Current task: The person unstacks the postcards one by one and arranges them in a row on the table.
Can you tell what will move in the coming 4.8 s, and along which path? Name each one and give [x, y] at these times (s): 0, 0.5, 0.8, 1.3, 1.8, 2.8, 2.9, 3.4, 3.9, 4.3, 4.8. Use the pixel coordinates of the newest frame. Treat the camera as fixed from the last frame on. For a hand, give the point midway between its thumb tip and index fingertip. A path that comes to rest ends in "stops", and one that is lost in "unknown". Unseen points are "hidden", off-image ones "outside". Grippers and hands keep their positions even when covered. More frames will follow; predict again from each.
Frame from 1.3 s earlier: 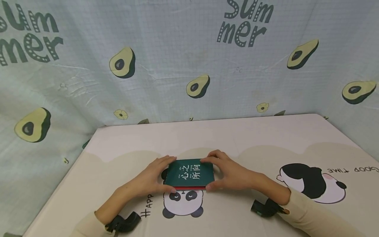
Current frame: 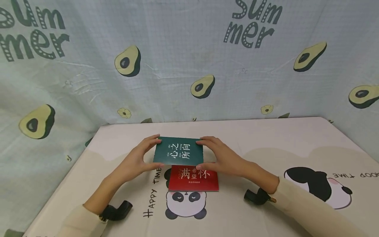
green postcard with four large characters: [179, 151] [166, 137] [160, 132] [155, 131] [151, 134] [150, 138] stops
left hand: [161, 153] [152, 139] [150, 133] [145, 131] [142, 135] [142, 139] [142, 139] [142, 139] [145, 133] [160, 134] [178, 162]
right hand: [195, 156] [182, 141] [175, 135] [167, 134] [163, 136] [160, 139] [160, 140] [162, 139] [163, 135] [178, 137] [188, 152]

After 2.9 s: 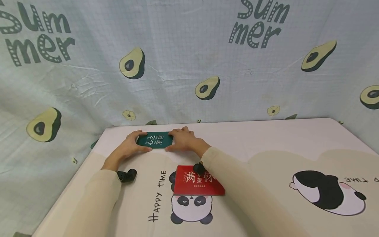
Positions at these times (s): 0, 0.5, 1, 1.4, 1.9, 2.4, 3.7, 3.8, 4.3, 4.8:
left hand: [147, 141] [146, 141] [150, 135] [165, 136] [183, 165] [187, 177] stops
right hand: [165, 141] [166, 141] [167, 137] [183, 139] [193, 155] [208, 174] [212, 180] stops

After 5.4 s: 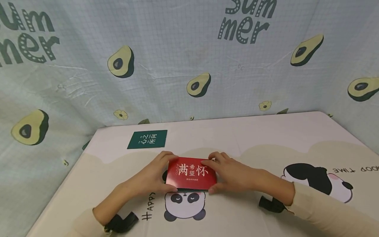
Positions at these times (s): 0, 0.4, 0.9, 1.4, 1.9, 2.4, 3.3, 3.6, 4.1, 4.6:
red postcard with large characters: [192, 173] [189, 157] [187, 144] [186, 135] [186, 136] stops
left hand: [177, 173] [172, 158] [171, 145] [171, 137] stops
right hand: [202, 177] [201, 163] [199, 147] [197, 138] stops

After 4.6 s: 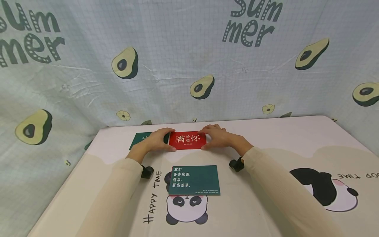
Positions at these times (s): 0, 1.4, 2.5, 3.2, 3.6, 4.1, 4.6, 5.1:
green postcard with lines of text: [194, 180] [194, 180] [194, 180] [194, 179] [194, 179] [194, 178] [194, 175] [201, 162]
left hand: [173, 140] [177, 159] [181, 179] [180, 180] unknown
right hand: [197, 141] [209, 159] [207, 180] [207, 182] [206, 182] [206, 182] [207, 180] [214, 166]

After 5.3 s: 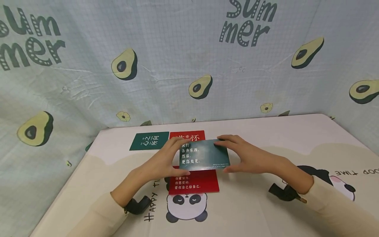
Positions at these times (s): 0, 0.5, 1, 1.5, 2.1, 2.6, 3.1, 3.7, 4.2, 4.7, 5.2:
green postcard with lines of text: [204, 155] [215, 144] [224, 136] [227, 135] [226, 137] stops
left hand: [188, 157] [196, 145] [205, 137] [209, 136] [210, 139] [210, 140] [209, 140] [209, 140] [209, 140] [210, 139] [206, 138]
right hand: [217, 158] [227, 146] [235, 138] [237, 137] [235, 139] [235, 140] [235, 140] [234, 139] [234, 139] [234, 138] [233, 136]

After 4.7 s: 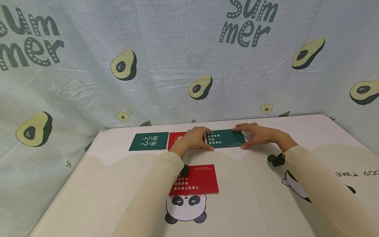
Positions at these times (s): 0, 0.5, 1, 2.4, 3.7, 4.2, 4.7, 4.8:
red postcard with lines of text: [193, 180] [193, 180] [193, 180] [193, 179] [193, 178] [200, 167] [216, 153] [219, 150]
left hand: [210, 140] [206, 139] [192, 149] [176, 177] [180, 177] [186, 168] [199, 156] [202, 153]
right hand: [234, 139] [233, 136] [227, 146] [207, 178] [207, 178] [211, 168] [228, 155] [231, 152]

